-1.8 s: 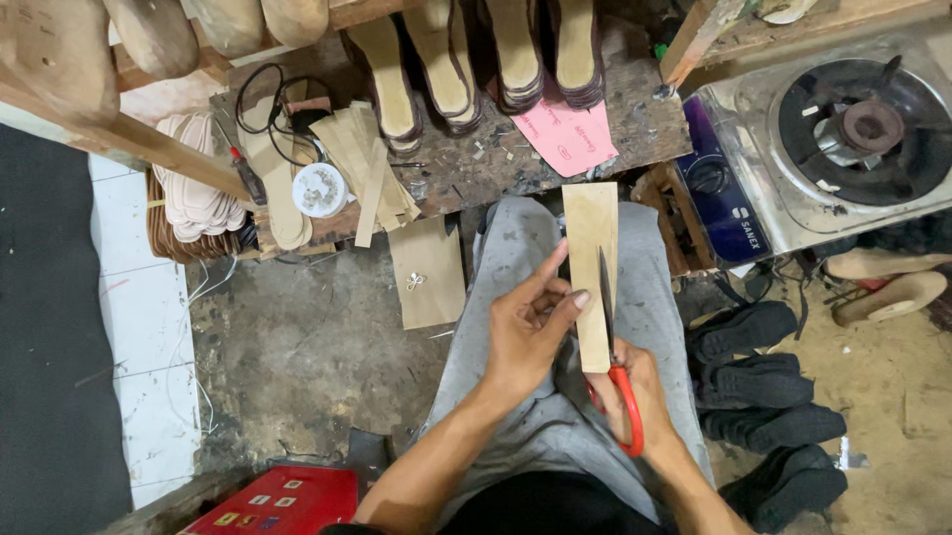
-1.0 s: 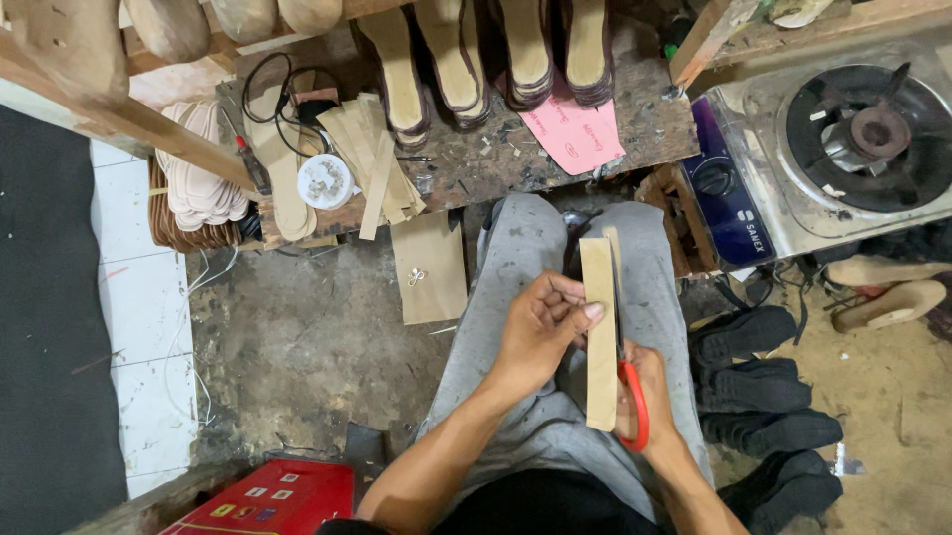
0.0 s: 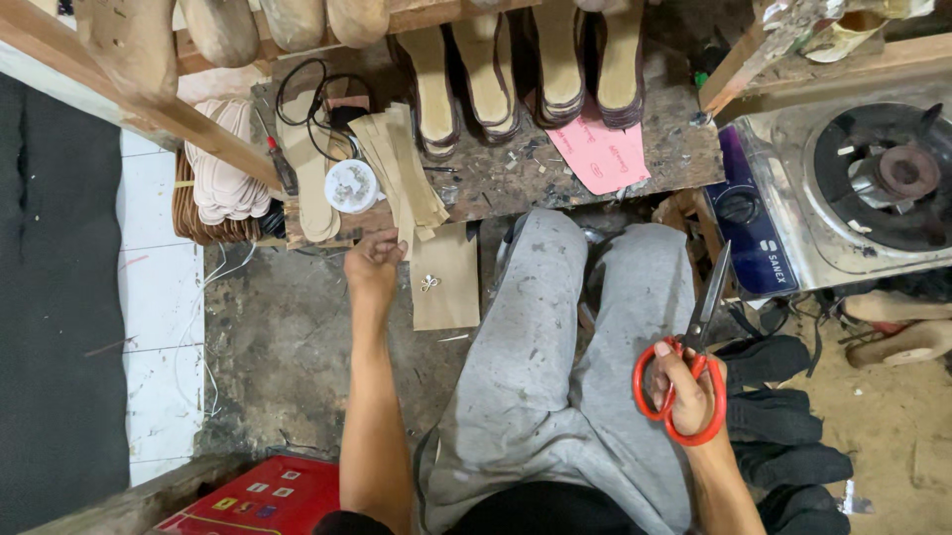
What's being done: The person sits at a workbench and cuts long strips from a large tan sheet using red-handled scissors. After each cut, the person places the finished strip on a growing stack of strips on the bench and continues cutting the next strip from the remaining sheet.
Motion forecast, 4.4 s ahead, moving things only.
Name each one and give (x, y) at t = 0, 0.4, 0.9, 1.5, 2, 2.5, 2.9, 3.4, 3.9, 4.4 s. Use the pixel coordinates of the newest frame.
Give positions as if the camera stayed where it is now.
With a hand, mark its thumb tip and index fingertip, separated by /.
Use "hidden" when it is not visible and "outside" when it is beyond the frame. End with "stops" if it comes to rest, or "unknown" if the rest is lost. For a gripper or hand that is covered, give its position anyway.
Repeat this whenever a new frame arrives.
red-handled scissors: (693, 346) (695, 347) (725, 357) (780, 391) (750, 357) (708, 334) (705, 325) (795, 375) (822, 472) (610, 453)
large tan sheet: (445, 275) (445, 275) (445, 275) (446, 299) (395, 291) (384, 303) (206, 472) (257, 415) (794, 246) (736, 237)
left hand: (404, 245)/(396, 230) (399, 206)/(386, 197) (412, 282)/(397, 273) (455, 306)/(459, 310) (400, 308)/(397, 300) (345, 345)/(350, 339) outside outside (516, 277)/(540, 276) (542, 313)/(502, 241)
right hand: (661, 347)/(664, 372) (664, 347)/(669, 368) (690, 359)/(694, 379) (745, 395)/(744, 408) (715, 364)/(713, 379) (671, 336)/(671, 349) (671, 324)/(672, 336) (753, 358)/(745, 380) (772, 451)/(763, 469) (593, 477)/(596, 480)

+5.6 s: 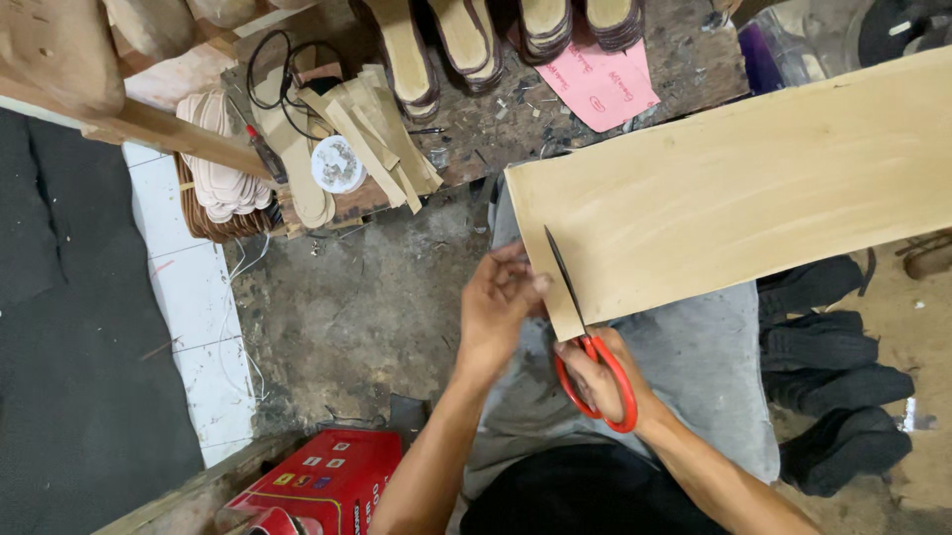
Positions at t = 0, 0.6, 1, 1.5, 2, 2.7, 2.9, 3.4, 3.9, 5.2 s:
red-handled scissors: (586, 339) (569, 327) (555, 301) (623, 329) (682, 440) (599, 389) (595, 381) (606, 358) (585, 329) (678, 349)
large tan sheet: (736, 193) (709, 203) (710, 196) (710, 196) (723, 198) (716, 197) (712, 189) (712, 180) (720, 178) (728, 183)
narrow tan strip: (543, 256) (532, 307) (442, 230) (358, 122) (356, 130) (356, 130) (356, 130) (356, 130) (356, 130) hidden
narrow tan strip: hidden hidden hidden hidden hidden hidden hidden (534, 288) (544, 312) (359, 133)
left hand: (538, 274)/(526, 247) (523, 284)/(515, 289) (436, 216)/(443, 211) (355, 94)/(354, 86) (541, 301)/(535, 279) (544, 311)/(513, 257) (542, 315)/(512, 262) (527, 269)/(517, 271) (542, 301)/(534, 305) (356, 113)/(357, 91)
right hand: (558, 344)/(567, 366) (559, 337)/(557, 350) (530, 306)/(547, 332) (592, 347)/(598, 367) (668, 449)/(677, 447) (583, 407)/(599, 434) (578, 395)/(598, 421) (589, 376)/(624, 408) (580, 353)/(595, 379) (652, 368)/(662, 393)

